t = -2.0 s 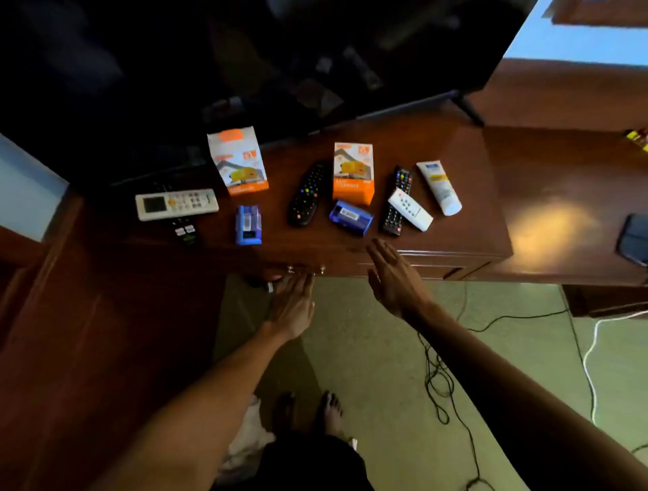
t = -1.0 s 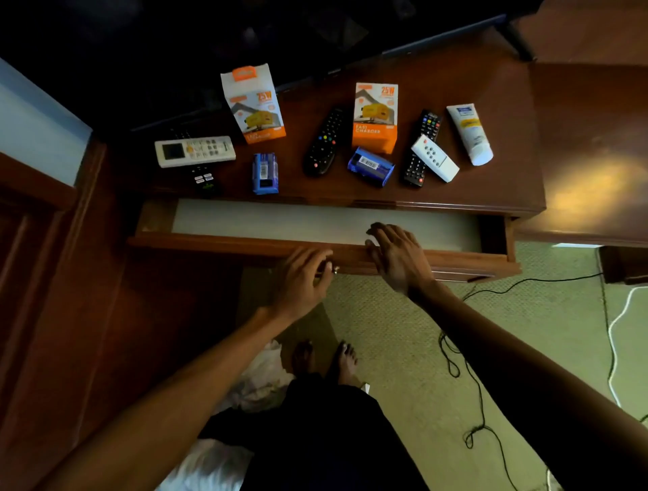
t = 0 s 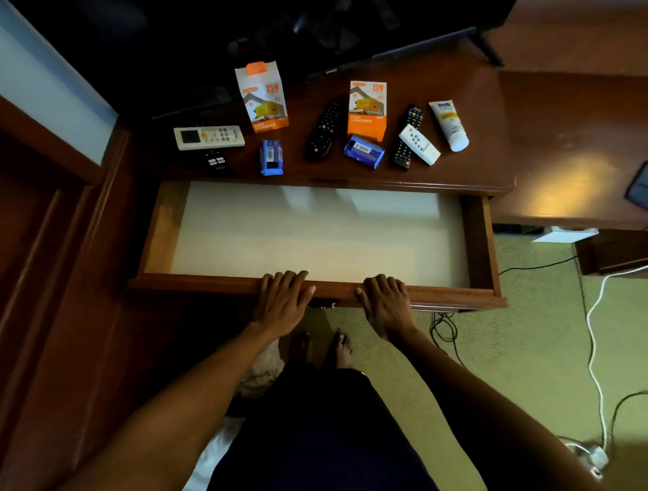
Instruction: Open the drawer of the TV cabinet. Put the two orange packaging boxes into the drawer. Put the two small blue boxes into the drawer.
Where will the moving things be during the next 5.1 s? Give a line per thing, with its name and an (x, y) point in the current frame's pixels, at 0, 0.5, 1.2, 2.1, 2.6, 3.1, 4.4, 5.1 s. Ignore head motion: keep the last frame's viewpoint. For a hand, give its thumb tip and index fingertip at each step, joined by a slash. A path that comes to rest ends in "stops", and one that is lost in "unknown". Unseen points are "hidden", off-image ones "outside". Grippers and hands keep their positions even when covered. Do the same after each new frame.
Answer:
orange and white charger box: (263, 98) (263, 98) (266, 92) (214, 183) (204, 244) (197, 255) (177, 252) (177, 252)
orange and white charger box: (368, 109) (368, 109) (364, 98) (265, 145) (250, 226) (232, 243) (213, 256) (213, 256)
left hand: (310, 288)/(303, 275) (298, 223)/(297, 213) (269, 100)/(260, 56) (207, 166)/(202, 128) (196, 231)/(196, 201) (190, 240)/(209, 221) (242, 156)/(240, 144) (286, 168)/(278, 140)
right hand: (361, 290)/(369, 292) (353, 220)/(360, 222) (339, 118)/(375, 88) (266, 179)/(277, 125) (244, 256)/(255, 213) (228, 264)/(240, 226) (261, 203)/(275, 198) (363, 164)/(358, 135)

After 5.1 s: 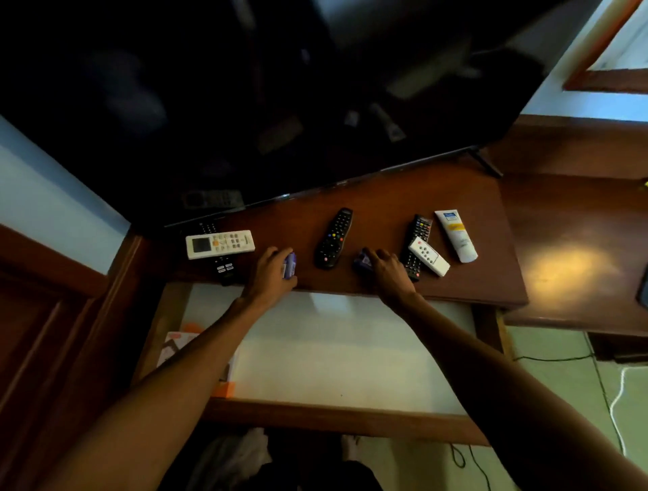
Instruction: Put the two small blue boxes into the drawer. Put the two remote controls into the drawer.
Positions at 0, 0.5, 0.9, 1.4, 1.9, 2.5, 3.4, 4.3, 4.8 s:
small blue box: (289, 266) (255, 339) (265, 344) (244, 371) (244, 380) stops
small blue box: (364, 261) (305, 325) (287, 342) (266, 371) (266, 380) stops
white remote with display: (220, 244) (220, 244) (220, 244) (220, 244) (220, 244) (216, 245) (150, 279) (288, 353) (291, 369)
slim black remote with white ring: (222, 260) (222, 260) (222, 260) (222, 260) (222, 260) (222, 260) (220, 271) (320, 344) (308, 359)
left hand: (296, 282)/(289, 252) (260, 353)/(258, 322) (262, 355)/(266, 330) (237, 369)/(250, 348) (236, 346)/(241, 331) (195, 249)/(179, 241) (130, 270)/(122, 261) (284, 336)/(288, 324) (288, 345)/(293, 338)
right hand: (373, 278)/(367, 247) (308, 340)/(299, 308) (280, 351)/(288, 325) (266, 379)/(271, 354) (262, 367)/(272, 349) (243, 290)/(254, 282) (227, 300)/(233, 283) (322, 373)/(326, 342) (309, 376)/(317, 351)

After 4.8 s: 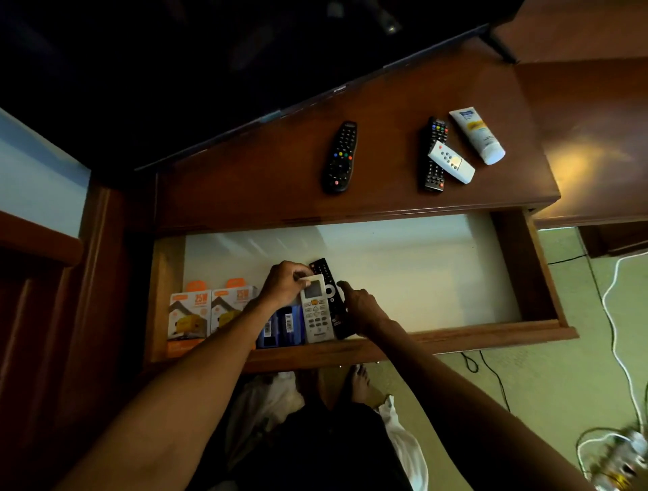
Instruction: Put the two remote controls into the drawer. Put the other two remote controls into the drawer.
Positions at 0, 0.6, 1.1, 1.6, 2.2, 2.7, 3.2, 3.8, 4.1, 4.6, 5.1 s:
rounded black remote: (340, 157) (340, 157) (340, 157) (340, 157) (344, 147) (352, 142) (342, 106) (368, 271) (362, 285) (358, 298) (360, 298)
small white remote: (452, 162) (452, 162) (452, 162) (452, 162) (453, 157) (433, 156) (411, 138) (412, 267) (395, 283) (384, 299) (378, 307)
left hand: (308, 284)/(313, 277) (309, 284)/(311, 266) (307, 284)/(304, 270) (314, 278)/(315, 270) (371, 163)/(340, 136) (367, 160)/(342, 131) (340, 99)/(311, 67) (365, 262)/(368, 232) (364, 272)/(366, 247) (358, 275)/(361, 255) (358, 273)/(360, 254)
right hand: (338, 312)/(341, 286) (348, 317)/(345, 274) (349, 315)/(338, 274) (345, 315)/(339, 278) (439, 170)/(448, 161) (444, 160)/(445, 136) (413, 144)/(416, 101) (406, 280)/(406, 249) (389, 289)/(391, 260) (380, 309)/(384, 277) (381, 317)/(379, 281)

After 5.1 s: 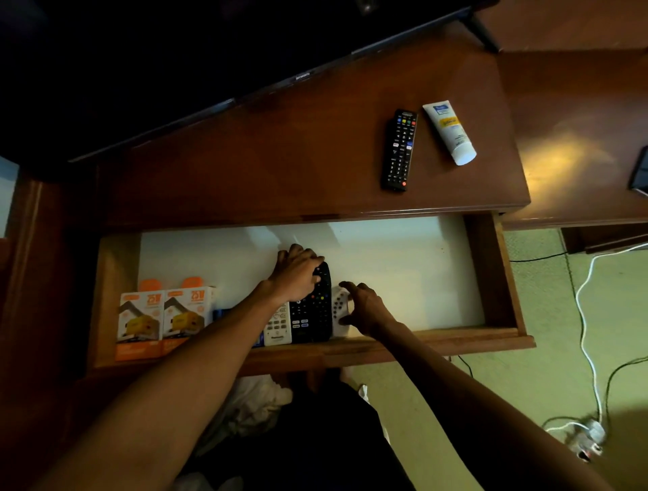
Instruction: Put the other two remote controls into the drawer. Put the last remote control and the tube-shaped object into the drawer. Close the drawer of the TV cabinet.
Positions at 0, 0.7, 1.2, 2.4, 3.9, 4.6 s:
rectangular black remote with colored buttons: (400, 151) (400, 151) (409, 143) (405, 286) (345, 380) (345, 380)
white tube with yellow band: (451, 133) (451, 133) (449, 120) (414, 276) (382, 302) (382, 302)
left hand: (319, 276)/(323, 255) (391, 158)/(384, 139) (423, 144)/(413, 105) (395, 274)/(384, 241) (293, 385)/(284, 335) (256, 347)/(266, 296)
right hand: (341, 322)/(342, 284) (433, 175)/(441, 153) (451, 141)/(456, 112) (426, 301)/(421, 268) (343, 378)/(346, 319) (339, 336)/(331, 278)

